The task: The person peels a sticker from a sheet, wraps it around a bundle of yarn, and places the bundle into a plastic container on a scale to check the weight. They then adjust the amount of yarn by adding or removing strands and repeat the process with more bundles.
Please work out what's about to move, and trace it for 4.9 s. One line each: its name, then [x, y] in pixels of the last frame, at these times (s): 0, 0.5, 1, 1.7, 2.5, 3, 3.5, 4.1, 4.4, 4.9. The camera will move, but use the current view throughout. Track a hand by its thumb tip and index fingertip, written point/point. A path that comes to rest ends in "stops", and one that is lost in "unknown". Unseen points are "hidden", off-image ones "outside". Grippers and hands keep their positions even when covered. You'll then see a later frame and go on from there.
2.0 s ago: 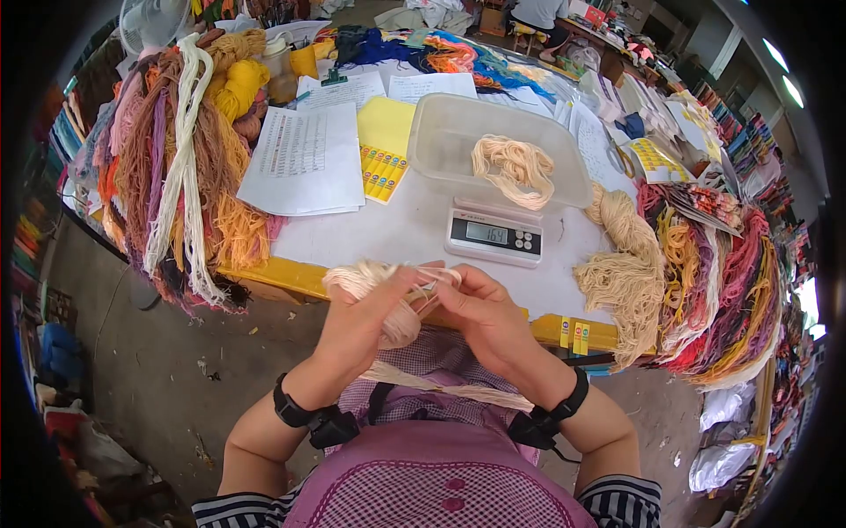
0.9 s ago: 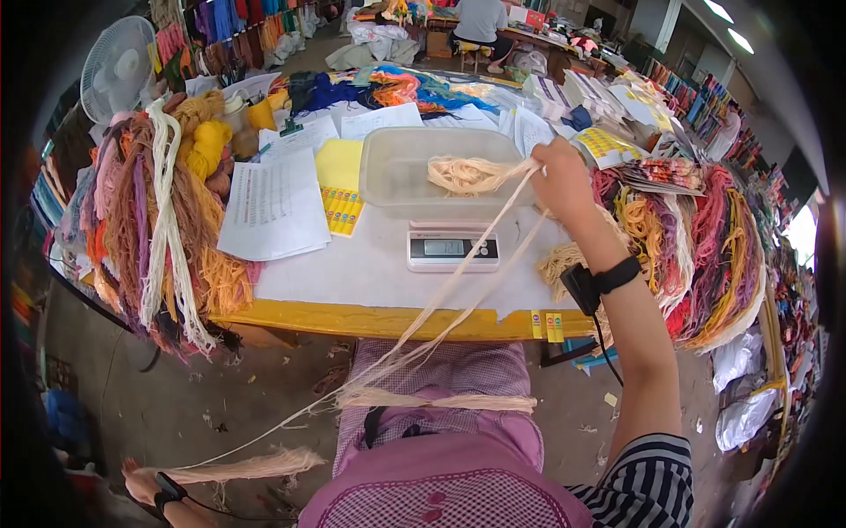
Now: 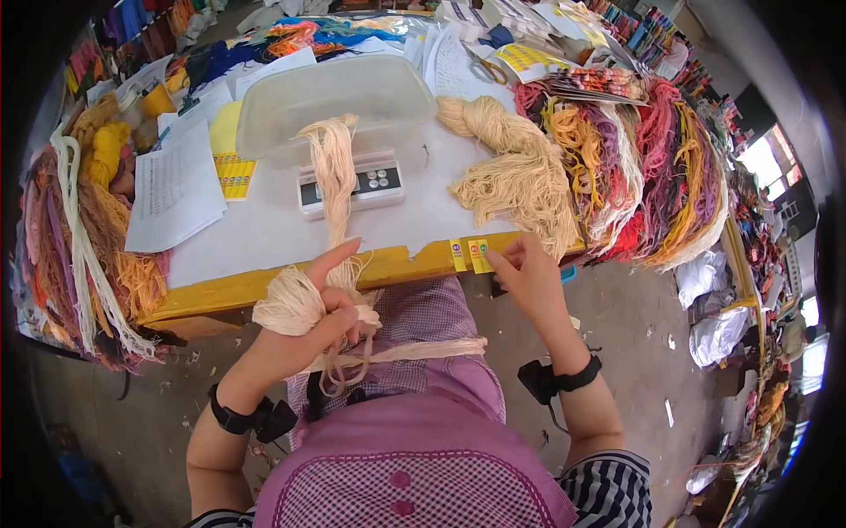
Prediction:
large peach yarn hank: [291, 304] [307, 293] [273, 291] [244, 300] [177, 317] [89, 329] [130, 401] [166, 348] [207, 314] [189, 304]
small peach yarn bundle: [338, 224] [336, 213] [332, 215] [337, 223] [349, 271] [386, 300] [352, 370] [364, 357] stops
yellow sticker with green dot: [485, 255] [432, 257] [347, 296] [338, 294] [420, 306] [435, 363] [396, 365] hidden hidden hidden
left hand: [354, 319]/[355, 248] [374, 296]/[365, 226] [335, 309]/[341, 227] [324, 317]/[325, 284] [230, 312]/[213, 236] [116, 306]/[97, 253] [97, 374]/[89, 344] [104, 301]/[175, 260] [160, 267]/[255, 252] [142, 265]/[213, 249]
right hand: [491, 255]/[507, 254] [451, 259]/[460, 245] [352, 295]/[357, 281] [340, 296]/[336, 298] [413, 293]/[402, 318] [435, 369]/[429, 361] [550, 334]/[547, 337] [371, 349]/[363, 333] [244, 321]/[248, 309] [217, 284]/[218, 288]

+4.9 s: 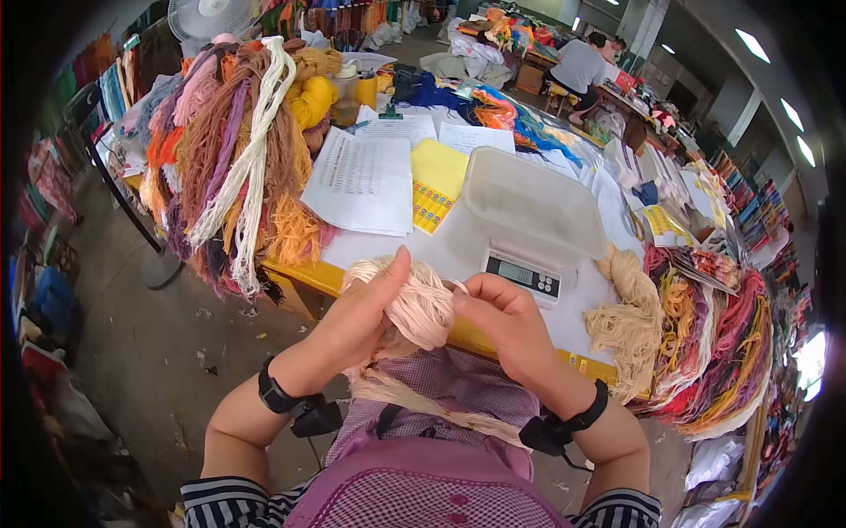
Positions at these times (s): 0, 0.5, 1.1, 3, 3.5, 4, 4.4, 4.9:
large peach yarn hank: [410, 301] [392, 286] [295, 301] hidden hidden [245, 367] [293, 334] [469, 318]
small peach yarn bundle: hidden hidden [450, 246] hidden hidden [598, 124] [530, 203] [544, 214]
left hand: [396, 245]/[445, 272] [422, 285]/[423, 263] [239, 283]/[242, 295] unknown
right hand: [454, 304]/[448, 306] [446, 292]/[442, 297] [520, 187]/[525, 201] unknown

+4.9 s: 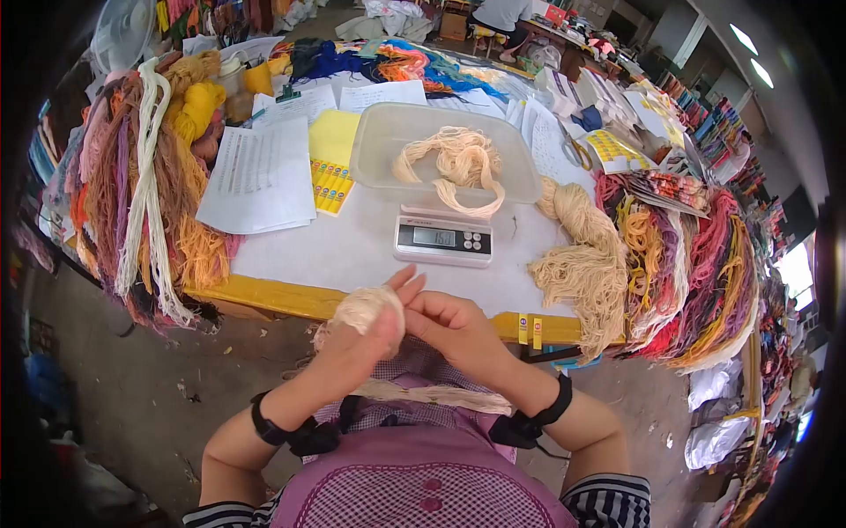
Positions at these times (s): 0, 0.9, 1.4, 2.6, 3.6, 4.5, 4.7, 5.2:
large peach yarn hank: [364, 314] [352, 293] [344, 296] [337, 292] [324, 295] [313, 293] stops
left hand: [401, 309]/[420, 283] [386, 279]/[398, 279] [377, 283]/[390, 276] [379, 293]/[386, 283] [367, 297]/[375, 289] [359, 287]/[364, 281] [355, 290]/[358, 283] [359, 292]/[365, 280]
right hand: [409, 317]/[396, 318] [415, 308]/[408, 305] [406, 303]/[396, 306] [395, 308]/[389, 299] [390, 310]/[384, 303] [391, 288]/[382, 291] [379, 297]/[375, 299] [377, 298]/[373, 300]

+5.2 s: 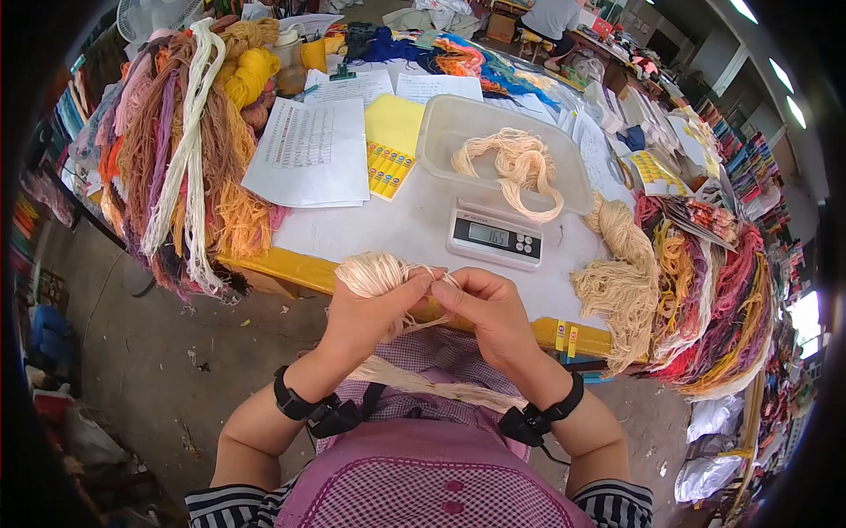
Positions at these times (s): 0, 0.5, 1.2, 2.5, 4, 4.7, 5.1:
large peach yarn hank: [375, 279] [252, 307] [201, 349] [425, 324] [332, 314] [184, 333] [116, 338]
small peach yarn bundle: [514, 162] [514, 162] [492, 307] [499, 265] [483, 320] [402, 386] [373, 370]
yellow sticker with red dot: [572, 341] [572, 341] [572, 341] [478, 345] [456, 385] hidden hidden
left hand: [423, 281]/[428, 269] [173, 274]/[167, 285] [274, 326]/[274, 253] [475, 352]/[499, 284] [378, 353]/[407, 270] [176, 319]/[180, 282] [52, 284]/[55, 278]
right hand: [441, 288]/[434, 290] [543, 240]/[552, 222] [437, 393]/[453, 389] [498, 340]/[501, 323] [520, 429]/[528, 429] [579, 408]/[584, 417] [560, 439]/[562, 422]

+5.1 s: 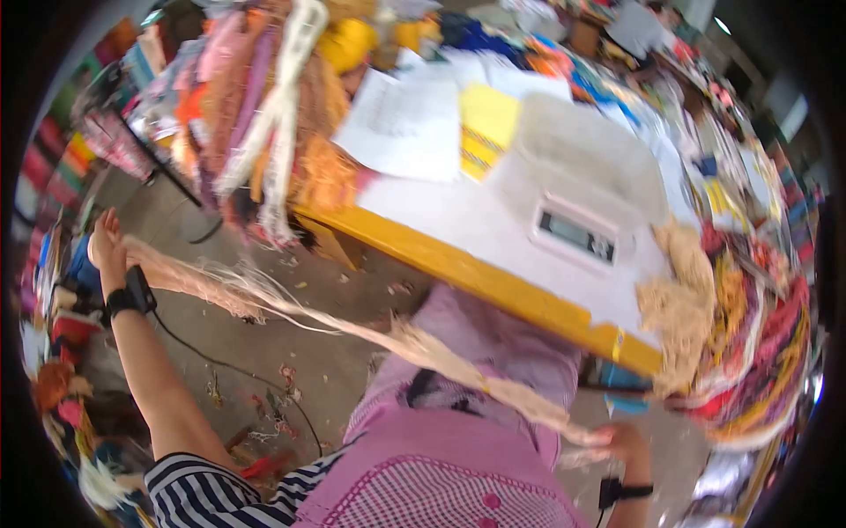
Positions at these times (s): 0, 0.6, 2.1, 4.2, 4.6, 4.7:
large peach yarn hank: [165, 273] [417, 253] [309, 255] hidden [313, 297] [321, 274]
small peach yarn bundle: [423, 351] [479, 377] stops
small peach yarn bundle: hidden hidden [529, 203] hidden [652, 90] [648, 100]
left hand: [107, 210]/[112, 206] [348, 147]/[485, 184] [244, 249]/[242, 267] unknown
right hand: [588, 455]/[594, 439] [454, 268]/[448, 244] [603, 97]/[613, 119] unknown

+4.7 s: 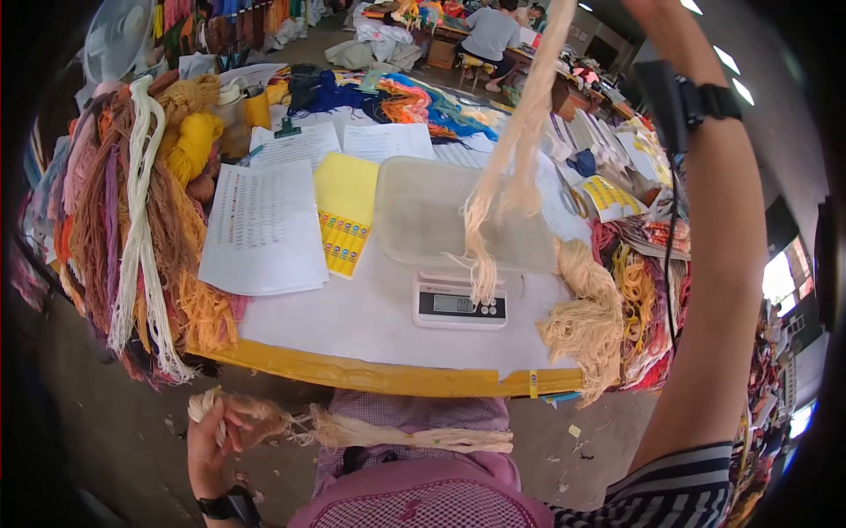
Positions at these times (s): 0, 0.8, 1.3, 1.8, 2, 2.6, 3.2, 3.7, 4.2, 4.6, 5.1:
large peach yarn hank: [235, 413] [410, 377] [417, 368] [401, 371] [388, 373] [358, 376] [260, 395] [211, 442] [214, 474] [198, 446] [230, 414]
small peach yarn bundle: [518, 152] [484, 227] stops
thin bunch of peach yarn strands: hidden hidden hidden hidden hidden hidden [428, 389] [455, 314] [511, 333] [498, 246] [564, 94]
left hand: [218, 402]/[231, 408] [428, 341]/[452, 329] [462, 365]/[462, 355] [437, 356]/[450, 352] [425, 366]/[436, 358] [401, 372]/[407, 367] [172, 350]/[176, 370] [120, 463]/[123, 462] [118, 468]/[124, 465] [175, 416]/[181, 420] [184, 393]/[190, 403]
right hand: outside [506, 363]/[505, 346] [482, 371]/[470, 375] [453, 377]/[441, 373] [445, 379]/[436, 378] [420, 374]/[415, 372] [497, 366]/[492, 368] [637, 210]/[630, 216] [677, 202]/[667, 214] unknown

